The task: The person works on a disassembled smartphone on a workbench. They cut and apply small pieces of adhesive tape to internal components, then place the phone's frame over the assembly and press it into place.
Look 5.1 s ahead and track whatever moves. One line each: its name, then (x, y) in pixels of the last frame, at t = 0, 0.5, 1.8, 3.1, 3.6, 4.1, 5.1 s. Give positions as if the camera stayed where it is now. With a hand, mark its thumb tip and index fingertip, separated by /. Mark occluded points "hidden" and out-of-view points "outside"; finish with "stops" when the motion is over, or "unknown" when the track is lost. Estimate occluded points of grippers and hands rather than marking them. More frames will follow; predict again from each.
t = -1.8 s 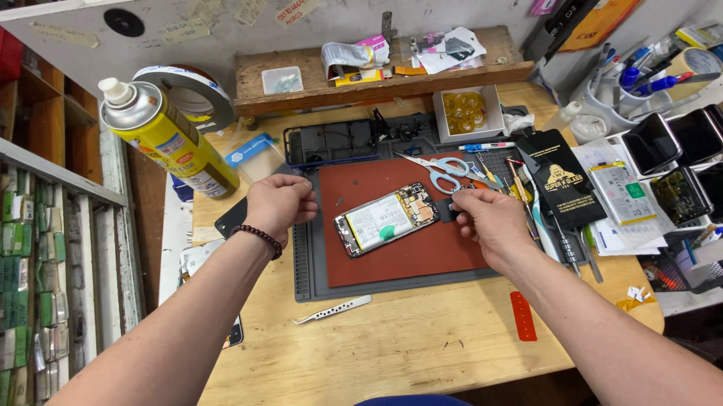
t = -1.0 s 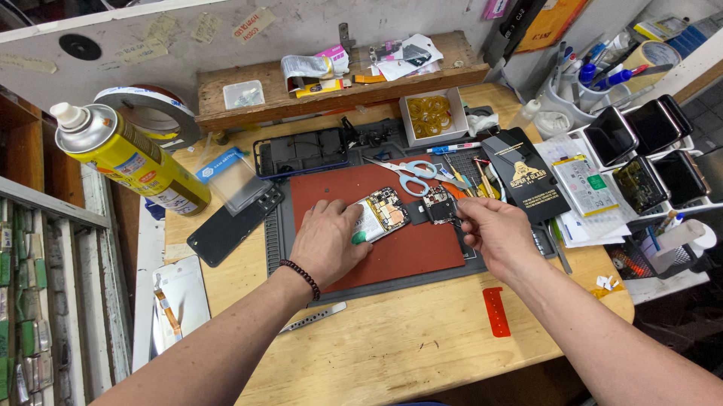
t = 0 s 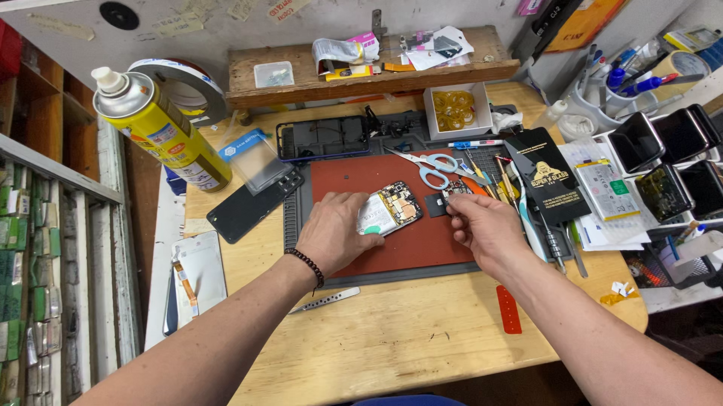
small white-backed adhesive tape strip: hidden hidden (395, 147) (370, 171) (367, 167) (369, 164) (373, 159)
left hand: (379, 244)/(366, 199) (375, 176)/(373, 167) (387, 140)/(389, 133) (369, 171)/(369, 167) (368, 168)/(366, 161) (371, 157)/(375, 154) (374, 159)/(378, 151)
right hand: (452, 200)/(451, 201) (441, 197)/(441, 199) (430, 152)/(428, 155) (419, 176)/(417, 182) (418, 183)/(417, 188) stops

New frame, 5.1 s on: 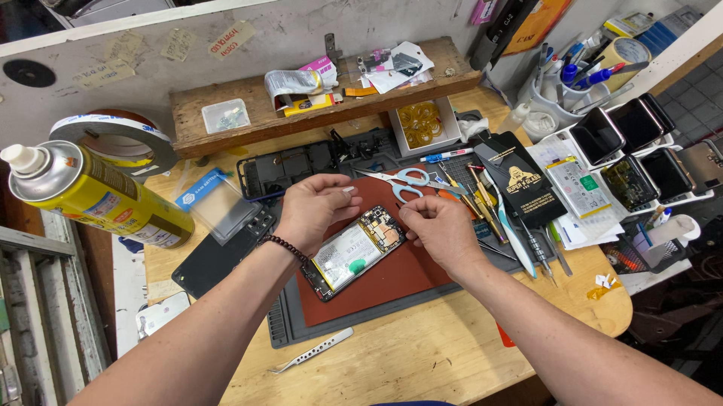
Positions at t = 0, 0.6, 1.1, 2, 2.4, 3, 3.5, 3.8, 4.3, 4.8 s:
left hand: (348, 191)/(351, 182) (353, 218)/(352, 209) (366, 232)/(356, 217) (377, 237)/(356, 219) stops
right hand: (402, 210)/(401, 215) (391, 237)/(396, 237) (382, 244)/(388, 247) (380, 243)/(384, 247) (386, 243)/(387, 240) (388, 249)/(384, 244) (387, 251)/(382, 240) (386, 253)/(378, 244) (388, 256)/(381, 250) (392, 255)/(379, 246)

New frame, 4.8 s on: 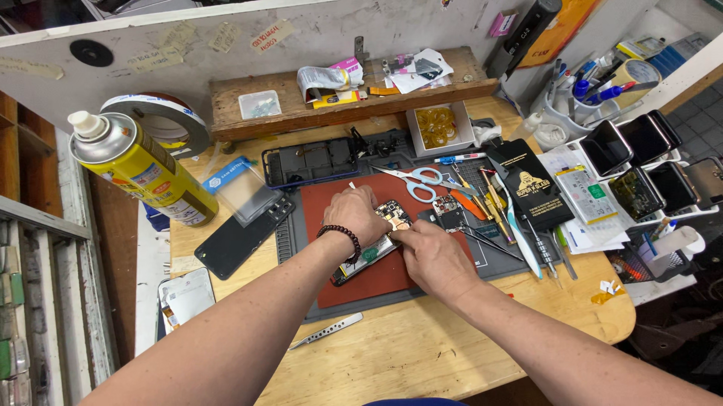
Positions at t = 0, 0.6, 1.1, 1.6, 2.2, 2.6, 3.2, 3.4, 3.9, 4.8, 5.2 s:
small white-backed adhesive tape strip: (351, 186) (351, 186) (351, 186) (352, 185) (387, 167) (392, 160) (399, 152) (401, 161) (383, 166) (393, 158) (391, 160)
left hand: (388, 231)/(372, 208) (317, 212)/(321, 205) (322, 217)/(323, 214) (349, 189)/(346, 182) (375, 170)/(376, 168) (387, 156)/(391, 150) (389, 150)/(386, 139) (397, 162)/(397, 157) (378, 165)/(380, 164) (387, 151)/(379, 144) (385, 152)/(378, 146)
right hand: (405, 243)/(393, 235) (411, 242)/(404, 232) (409, 223)/(405, 213) (409, 207)/(404, 203) (399, 179)/(394, 175) (399, 150)/(396, 154) (406, 153)/(403, 138) (408, 161)/(404, 147) (428, 191)/(423, 173) (425, 169)/(407, 178) (418, 174)/(408, 186)

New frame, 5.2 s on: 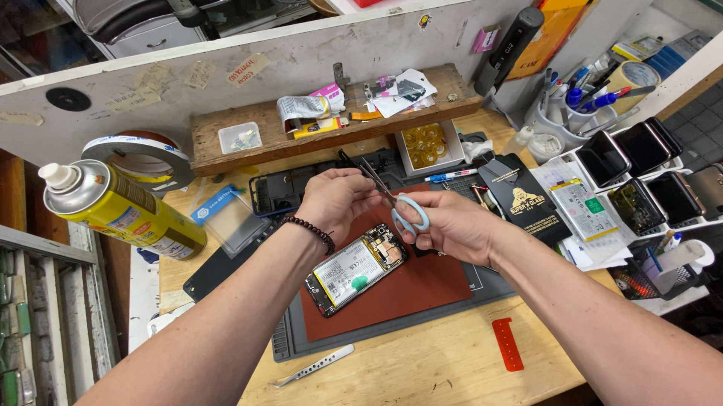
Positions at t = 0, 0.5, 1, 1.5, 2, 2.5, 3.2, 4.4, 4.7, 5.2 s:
light blue scissors: (396, 203) (403, 194) (393, 193) (395, 193) (390, 199) (391, 202) (389, 200) (383, 204) (402, 198) (410, 219)
small white-backed adhesive tape strip: (376, 186) (369, 183) (365, 181) (362, 182) (364, 185) stops
left hand: (368, 179)/(362, 173) (362, 182)/(367, 176) (356, 178)/(353, 172) (355, 180)/(356, 172) (356, 179)/(360, 183) (358, 181)/(361, 185) (361, 183)/(363, 176) (355, 186)/(351, 183) (357, 186)/(353, 179) (366, 187)/(365, 180)
right hand: (399, 205)/(391, 215) (395, 203)/(407, 199) (397, 195)/(394, 199) (398, 190)/(398, 196) (392, 200)/(393, 204) (394, 207)/(394, 209) (384, 208)/(392, 208) (386, 220)/(390, 209) (401, 207)/(406, 195) (368, 190)/(370, 189)

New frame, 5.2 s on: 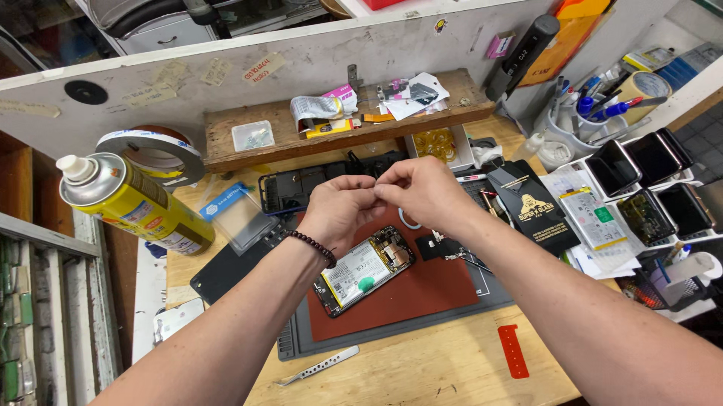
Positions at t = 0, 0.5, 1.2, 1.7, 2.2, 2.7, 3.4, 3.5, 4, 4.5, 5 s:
black tweezers: (476, 261) (476, 261) (476, 261) (488, 276) (450, 201) (427, 207) stops
small white-backed adhesive tape strip: (375, 189) (409, 188) (411, 208) (423, 211) (412, 198) (402, 197) stops
left hand: (377, 189)/(376, 182) (398, 188)/(397, 177) (409, 206)/(410, 194) (417, 208)/(417, 201) (402, 193)/(402, 196) (390, 193)/(391, 195) (392, 195)/(393, 197) stops
right hand: (380, 192)/(381, 190) (419, 194)/(415, 187) (482, 252)/(481, 241) (477, 253)/(486, 249) (434, 212)/(428, 202) (414, 219)/(404, 198) (418, 225)/(407, 204) stops

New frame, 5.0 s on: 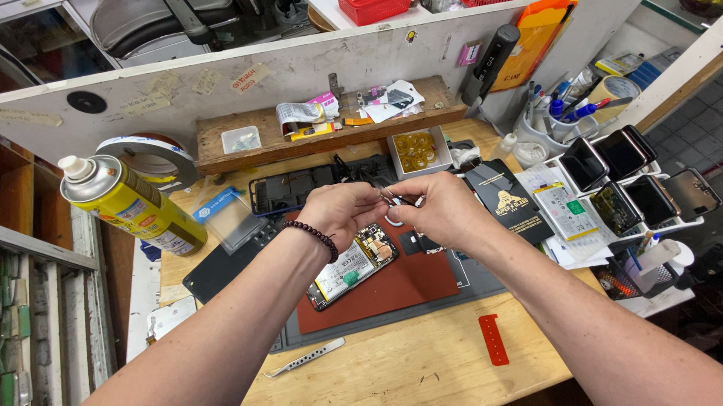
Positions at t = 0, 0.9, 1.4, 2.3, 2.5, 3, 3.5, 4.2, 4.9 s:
black tweezers: (402, 200) (404, 202) (450, 224) hidden hidden (461, 256) stops
small white-backed adhesive tape strip: (382, 194) (390, 202) (385, 204) (380, 229) (374, 226) (359, 238) (358, 241) (358, 240) hidden
left hand: (375, 190)/(376, 190) (384, 196)/(383, 191) (379, 201)/(379, 197) (373, 226)/(383, 201) (361, 224)/(371, 198) (350, 234)/(349, 229) (356, 237)/(350, 232) stops
right hand: (390, 213)/(382, 197) (392, 216)/(386, 202) (446, 239)/(451, 235) (387, 232)/(384, 224) (385, 233)/(385, 226) (365, 248)/(369, 249) (361, 245)/(364, 245) stops

